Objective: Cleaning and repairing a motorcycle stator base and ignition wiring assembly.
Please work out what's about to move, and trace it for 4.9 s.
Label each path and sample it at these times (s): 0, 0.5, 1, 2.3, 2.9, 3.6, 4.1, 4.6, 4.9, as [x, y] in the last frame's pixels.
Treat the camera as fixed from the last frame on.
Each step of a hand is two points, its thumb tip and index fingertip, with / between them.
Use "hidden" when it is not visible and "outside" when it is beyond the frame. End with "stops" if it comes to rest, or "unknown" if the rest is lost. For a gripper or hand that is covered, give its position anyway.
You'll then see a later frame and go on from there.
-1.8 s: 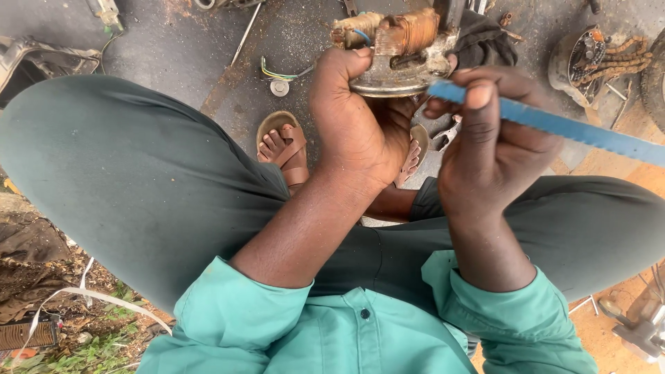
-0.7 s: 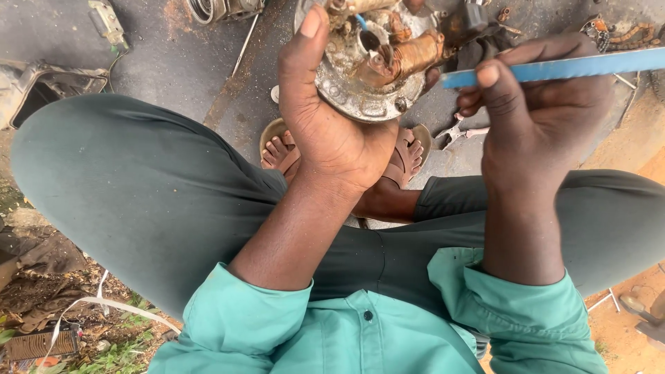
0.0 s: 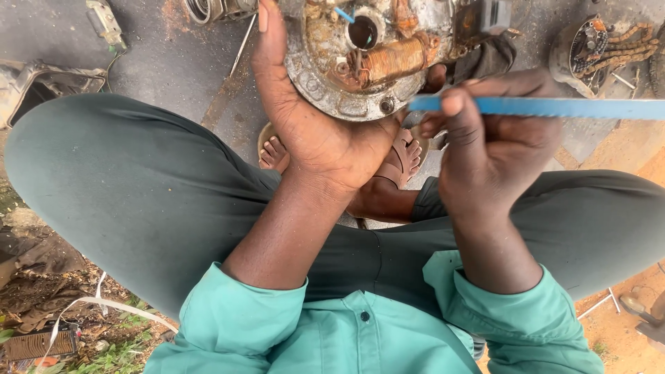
round metal stator plate with copper coils and cable: [366, 47] [362, 46] [368, 48] [379, 52] [448, 64] [431, 60] [392, 58] [398, 60] [414, 57]
blue hacksaw blade: [540, 107] [533, 130] [535, 146] [571, 107] [587, 94] [567, 90] [551, 81] [559, 83] [550, 86]
left hand: [260, 39]/[345, 1] [257, 41]/outside [264, 44]/outside [293, 47]/[366, 16] [426, 143]/[421, 24] [415, 124]/[418, 11] [354, 90]/[380, 39] [366, 99]/[394, 40] [384, 100]/[402, 33]
right hand: [456, 96]/[483, 91] [442, 109]/[470, 102] [468, 104]/[499, 96] [505, 66]/[532, 78] [497, 78]/[519, 80] [595, 95]/[568, 100] [574, 94]/[550, 97] [608, 89]/[574, 110] [577, 84]/[549, 101]

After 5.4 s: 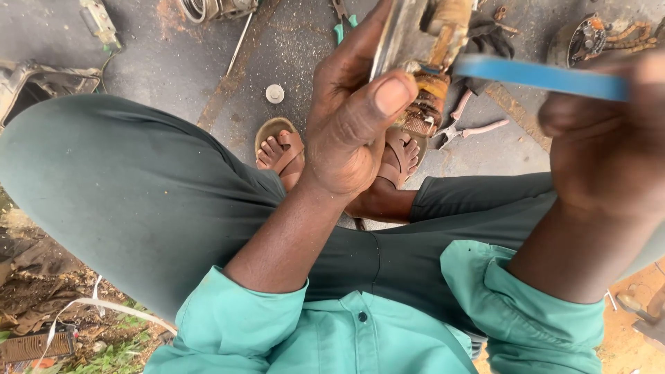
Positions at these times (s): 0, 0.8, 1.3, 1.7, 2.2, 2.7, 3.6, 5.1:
round metal stator plate with copper coils and cable: [416, 50] [438, 50] [439, 48] [424, 46] [390, 53] [365, 45] [359, 45] [375, 45]
blue hacksaw blade: [566, 81] [573, 74] [578, 72] [580, 72] [584, 166] [474, 191] [474, 188] [498, 189]
left hand: [392, 94]/[406, 12] [430, 116]/[403, 14] [427, 118]/[407, 9] [403, 105]/[409, 9] [277, 44]/outside [257, 51]/outside [247, 52]/outside [301, 79]/[366, 29]
right hand: [597, 84]/[550, 108] [571, 52]/[554, 101] [584, 58]/[562, 97] outside/[596, 101] [522, 130]/[509, 120] [444, 137]/[429, 112] [424, 139]/[421, 118] [428, 137]/[433, 121]

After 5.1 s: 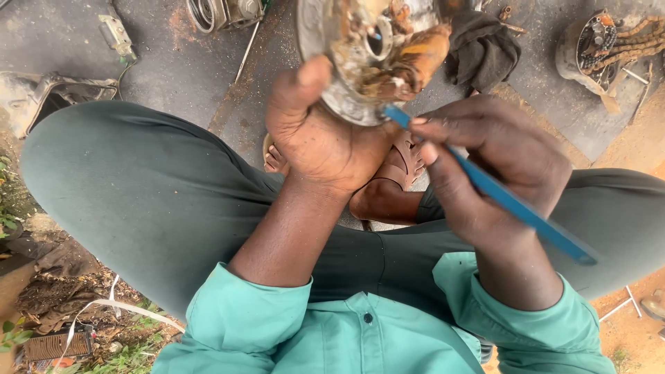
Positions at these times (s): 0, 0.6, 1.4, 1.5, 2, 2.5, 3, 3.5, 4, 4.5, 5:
round metal stator plate with copper coils and cable: [369, 50] [354, 54] [352, 50] [355, 51] [345, 50] [356, 54] [364, 58] [374, 61] [394, 44] [403, 63] [402, 62]
blue hacksaw blade: [490, 187] [483, 188] [454, 197] [442, 195] [402, 184] [435, 195] [517, 137] [478, 173] [552, 189] [530, 221] [538, 222]
left hand: [298, 84]/[360, 35] [252, 56]/[344, 12] [260, 39]/[337, 1] [260, 35]/outside [261, 29]/outside [270, 44]/outside [286, 43]/[348, 10] [299, 39]/[366, 13] [314, 29]/[385, 4] [397, 86]/[395, 35] [395, 85]/[393, 33]
right hand: [422, 138]/[426, 122] [419, 125]/[422, 121] [392, 153]/[390, 134] [389, 137]/[385, 123] [380, 142]/[369, 120] [377, 140]/[374, 124] [445, 93]/[452, 69] [415, 113]/[429, 95] [471, 105]/[484, 73] [480, 141]/[490, 116] [478, 138]/[492, 115]

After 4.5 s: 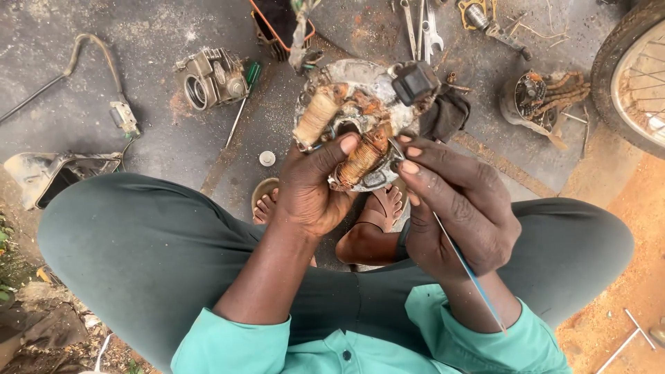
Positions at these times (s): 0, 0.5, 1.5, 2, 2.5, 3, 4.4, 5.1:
round metal stator plate with copper coils and cable: [355, 123] [355, 122] [349, 125] [389, 112] [350, 144] [339, 126] [336, 131] [339, 136]
blue hacksaw blade: [450, 241] [458, 241] [412, 199] [493, 108] [405, 152] [389, 156] [367, 172] [370, 181]
left hand: [351, 141]/[348, 102] [349, 140]/[347, 100] [320, 144]/[352, 116] [378, 154]/[350, 97] [294, 119]/[337, 101] [293, 108]/[314, 87] [299, 119]/[312, 92] [307, 126]/[322, 99]
right hand: [406, 181]/[408, 162] [404, 179]/[412, 161] [396, 202]/[405, 149] [406, 155]/[456, 144] [350, 209]/[407, 173] [382, 158]/[381, 142] [361, 145]/[362, 126] [365, 159]/[370, 146]

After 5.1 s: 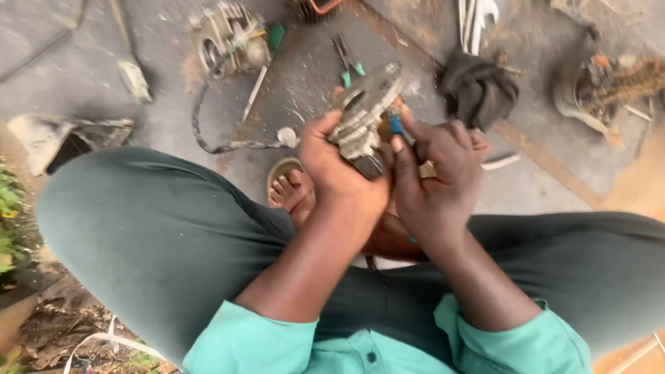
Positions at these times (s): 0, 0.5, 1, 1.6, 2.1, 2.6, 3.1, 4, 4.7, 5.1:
round metal stator plate with copper coils and cable: [367, 112] [360, 109] [363, 115] [360, 108] [360, 105] [359, 111] [361, 114] [357, 100] stops
blue hacksaw blade: [403, 166] [399, 163] [399, 161] [390, 164] [392, 159] [383, 160] [384, 158] [389, 159] [405, 157] [394, 166]
left hand: [333, 101]/[349, 69] [321, 96]/[336, 61] [324, 115]/[339, 83] [322, 108]/[340, 74] [324, 106]/[342, 72] [325, 104]/[342, 71] [325, 105]/[343, 74] [322, 98]/[341, 67] [324, 98]/[343, 66] [321, 106]/[342, 75]
right hand: [399, 140]/[406, 126] [395, 133]/[401, 113] [396, 132]/[400, 118] [389, 149]/[393, 127] [392, 145]/[394, 123] [392, 145]/[387, 137] [392, 142]/[387, 121] [389, 142]/[392, 119] [402, 127]/[410, 115] [386, 137]/[391, 117]

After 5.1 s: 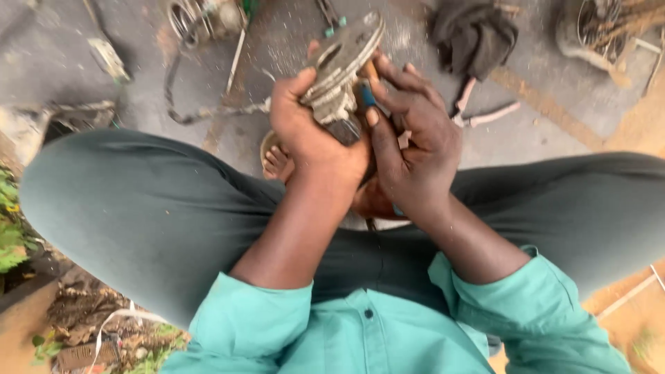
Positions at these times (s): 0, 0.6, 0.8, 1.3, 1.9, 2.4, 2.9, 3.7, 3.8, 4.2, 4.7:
round metal stator plate with copper coils and cable: [342, 71] [345, 77] [347, 69] [346, 67] [343, 76] [347, 83] [344, 82] [348, 78] [345, 78] [348, 71] [348, 79]
blue hacksaw blade: [380, 140] [375, 134] [378, 127] [383, 122] [377, 131] [374, 135] [384, 139] [380, 148] [379, 140] [374, 135] [378, 138]
left hand: [304, 81]/[324, 46] [309, 76]/[326, 39] [309, 83]/[326, 46] [308, 80]/[329, 43] [303, 71]/[324, 35] [306, 78]/[322, 40] [315, 88]/[308, 43] [305, 71]/[318, 45] [303, 71]/[314, 43] [309, 70]/[326, 37] [312, 76]/[330, 45]
right hand: [371, 111]/[375, 88] [372, 118]/[368, 98] [379, 103]/[378, 75] [381, 99]/[382, 74] [375, 109]/[373, 93] [380, 119]/[375, 103] [388, 100]/[388, 79] [380, 91]/[380, 76] [375, 103]/[376, 86] [373, 109]/[371, 90] [379, 118]/[380, 100]

